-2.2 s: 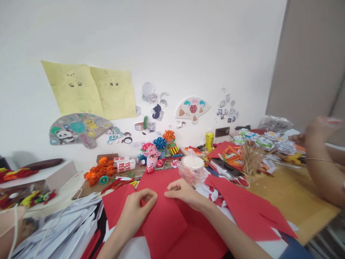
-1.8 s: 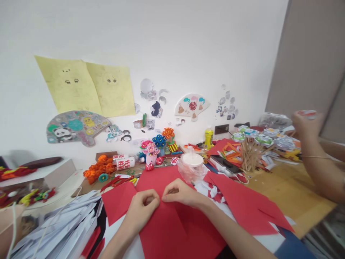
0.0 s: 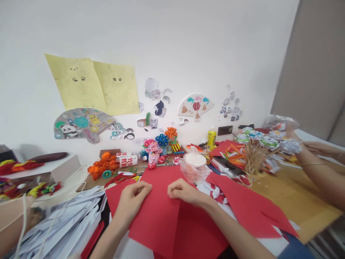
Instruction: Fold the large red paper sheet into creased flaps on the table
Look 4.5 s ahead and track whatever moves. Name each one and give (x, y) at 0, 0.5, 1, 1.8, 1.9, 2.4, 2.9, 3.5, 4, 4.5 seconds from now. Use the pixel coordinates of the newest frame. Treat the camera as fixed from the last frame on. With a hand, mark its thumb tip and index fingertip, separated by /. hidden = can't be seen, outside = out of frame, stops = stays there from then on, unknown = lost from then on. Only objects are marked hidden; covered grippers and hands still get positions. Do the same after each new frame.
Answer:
large red paper sheet: (156, 219) (150, 210) (150, 200) (169, 211) (167, 209) (170, 224) (176, 210) (167, 202) (173, 201) (168, 201)
left hand: (153, 186)/(151, 196) (145, 182)/(145, 189) (145, 179)/(145, 182) (157, 192)/(152, 206) (155, 191)/(150, 206) (161, 200)/(162, 207) (154, 206)/(153, 213) (155, 189)/(153, 199) (171, 208)/(171, 185) (149, 184)/(149, 188)
right hand: (171, 198)/(172, 202) (173, 194)/(174, 198) (171, 175)/(165, 185) (167, 185)/(164, 188) (166, 187)/(166, 187) (165, 200)/(165, 200) (169, 186)/(172, 187) (170, 182)/(173, 188) (171, 180)/(183, 185) (171, 185)/(177, 191)

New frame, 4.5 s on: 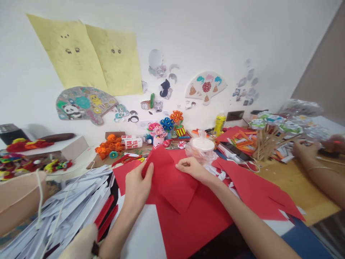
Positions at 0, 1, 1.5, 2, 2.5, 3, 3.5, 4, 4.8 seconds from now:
large red paper sheet: (172, 181) (173, 202) (174, 206) (175, 206) (176, 205) (174, 202) (172, 198) (174, 187) (179, 198)
left hand: (154, 165)/(154, 169) (170, 178)/(171, 182) (171, 179)/(172, 185) (171, 176)/(172, 183) (171, 175)/(173, 182) (169, 174)/(172, 181) (164, 170)/(164, 175) (165, 168)/(167, 166) (169, 179)/(169, 185)
right hand: (175, 166)/(181, 172) (173, 178)/(173, 182) (173, 180)/(174, 183) (173, 178)/(174, 180) (173, 177)/(174, 179) (174, 176)/(175, 180) (174, 179)/(174, 181) (175, 167)/(174, 168) (173, 173)/(175, 175)

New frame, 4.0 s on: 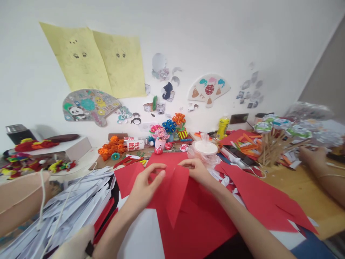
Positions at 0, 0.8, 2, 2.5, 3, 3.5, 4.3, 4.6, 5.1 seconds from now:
large red paper sheet: (176, 191) (181, 204) (172, 210) (153, 185) (166, 182) (172, 177) (166, 180) (170, 182) (174, 203)
left hand: (166, 171)/(169, 170) (171, 183)/(170, 189) (171, 177)/(164, 188) (150, 163)/(147, 173) (160, 170)/(157, 164) (173, 195)/(177, 171) (153, 163)/(156, 165) (159, 167)/(161, 165) (172, 181)/(172, 181)
right hand: (177, 170)/(176, 171) (174, 177)/(176, 179) (176, 183)/(179, 189) (181, 179)/(185, 185) (178, 169)/(184, 177) (181, 161)/(187, 171) (177, 171)/(177, 171) (177, 168)/(174, 167) (174, 181)/(173, 183)

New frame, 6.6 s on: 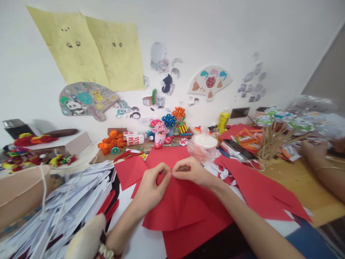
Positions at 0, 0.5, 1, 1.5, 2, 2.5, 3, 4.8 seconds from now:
large red paper sheet: (176, 204) (176, 204) (167, 184) (181, 190) stops
smaller red paper sheet: (130, 171) (130, 171) (130, 171) (130, 171) (130, 171) (130, 171) (130, 171) (148, 161)
left hand: (171, 174)/(171, 181) (171, 172)/(171, 179) (155, 175)/(150, 182) (155, 178)/(148, 184) (152, 175)/(144, 181) (152, 182)/(144, 187) (150, 187)/(138, 189) (130, 156)/(128, 157)
right hand: (173, 176)/(173, 178) (172, 174)/(172, 176) (176, 168)/(174, 161) (176, 169)/(173, 156) (178, 162)/(173, 157) (175, 168)/(174, 155) (175, 168)/(175, 155) (173, 167)/(170, 165)

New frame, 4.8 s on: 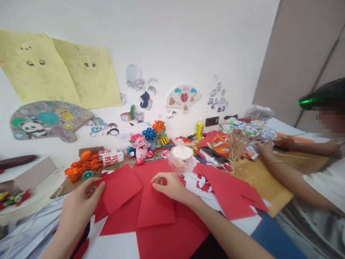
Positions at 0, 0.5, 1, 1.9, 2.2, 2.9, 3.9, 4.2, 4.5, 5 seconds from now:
smaller red paper sheet: (121, 189) (152, 191) (149, 181) (152, 184) (151, 186) (150, 189) (150, 190) (153, 195) (154, 197) (157, 195)
left hand: (106, 182)/(104, 183) (141, 183)/(138, 181) (139, 181)/(143, 169) (150, 181)/(148, 181) (151, 182)/(147, 186) (149, 181)/(142, 193) (150, 183)/(142, 195) (147, 180)/(146, 190) (146, 180)/(144, 193) (150, 181)/(143, 197)
right hand: (155, 186)/(152, 184) (155, 182)/(154, 183) (155, 179)/(163, 184) (154, 177)/(167, 183) (155, 177)/(157, 178) (156, 177)/(157, 181) (156, 177)/(158, 184) (155, 179)/(158, 185) (155, 179)/(159, 186) (156, 177)/(160, 184)

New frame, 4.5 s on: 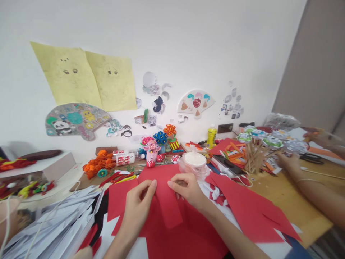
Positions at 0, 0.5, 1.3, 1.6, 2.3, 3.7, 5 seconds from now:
smaller red paper sheet: (168, 202) (171, 201) (168, 198) (167, 196) (170, 190) (161, 207) (163, 217)
left hand: (159, 183)/(156, 196) (163, 185)/(155, 201) (166, 189)/(156, 203) (164, 188)/(152, 201) (171, 197)/(153, 206) (158, 184)/(156, 195) (162, 190)/(160, 198)
right hand: (168, 183)/(171, 191) (169, 181)/(172, 189) (170, 181)/(169, 188) (170, 180)/(170, 187) (174, 174)/(173, 180) (166, 187)/(171, 195) (163, 192)/(166, 200)

